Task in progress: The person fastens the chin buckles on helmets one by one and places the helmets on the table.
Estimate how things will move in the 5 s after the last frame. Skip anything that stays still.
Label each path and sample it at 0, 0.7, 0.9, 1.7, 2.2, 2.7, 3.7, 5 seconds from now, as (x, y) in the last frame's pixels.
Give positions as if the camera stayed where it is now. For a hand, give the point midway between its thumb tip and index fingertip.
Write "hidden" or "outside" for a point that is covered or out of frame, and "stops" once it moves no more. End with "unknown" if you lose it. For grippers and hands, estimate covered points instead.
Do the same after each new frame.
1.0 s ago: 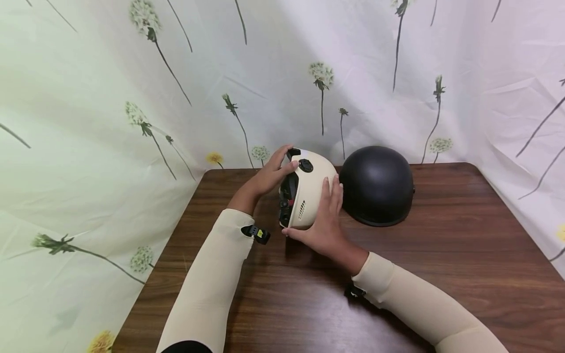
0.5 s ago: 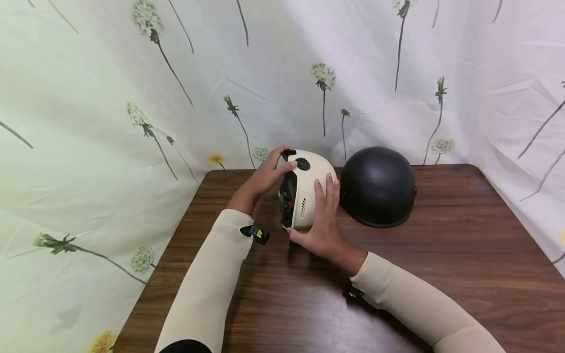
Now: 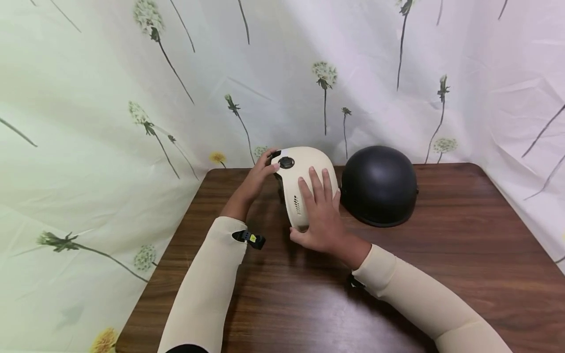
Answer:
cream helmet: (307, 184) (301, 184) (300, 185) (296, 188) (297, 201) (298, 199) (299, 196) (305, 192)
left hand: (267, 156) (255, 162) (252, 165) (257, 160) (268, 165) (271, 171) (269, 179) (281, 174)
right hand: (284, 205) (276, 206) (277, 208) (274, 212) (283, 209) (290, 204) (295, 198) (320, 197)

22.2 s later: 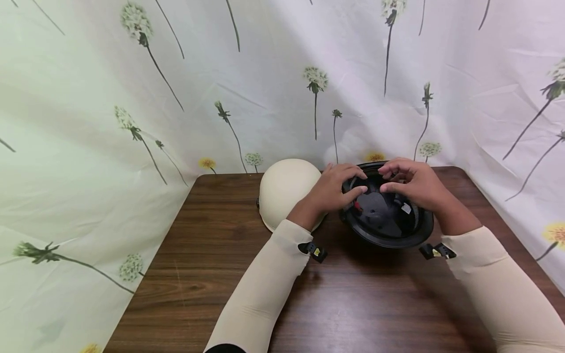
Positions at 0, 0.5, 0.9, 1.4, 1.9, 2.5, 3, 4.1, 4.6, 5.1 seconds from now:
black helmet: (387, 205) (387, 205) (387, 205) (387, 205) (387, 205) (388, 202) (387, 195) (387, 193) (391, 187) (394, 186)
left hand: (354, 184) (351, 188) (348, 196) (347, 205) (348, 209) (345, 206) (345, 206) (347, 208) (356, 202) (361, 203)
right hand: (368, 180) (381, 184) (395, 189) (407, 193) (409, 196) (415, 192) (415, 193) (406, 202) (413, 198) (407, 197)

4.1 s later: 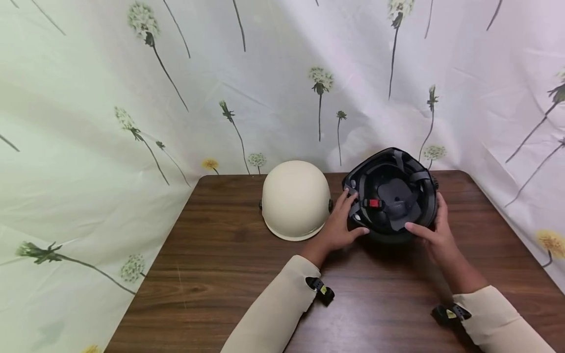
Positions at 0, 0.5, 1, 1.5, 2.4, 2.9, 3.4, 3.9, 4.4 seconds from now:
black helmet: (391, 195) (396, 190) (398, 188) (401, 188) (401, 190) (399, 190) (399, 190) (404, 189) (411, 184)
left hand: (350, 210) (360, 204) (365, 205) (360, 190) (391, 150) (387, 150) (388, 153) (386, 152) (377, 154)
right hand: (411, 205) (417, 200) (411, 199) (416, 200) (406, 200) (399, 204) (400, 210) (401, 208) (407, 208)

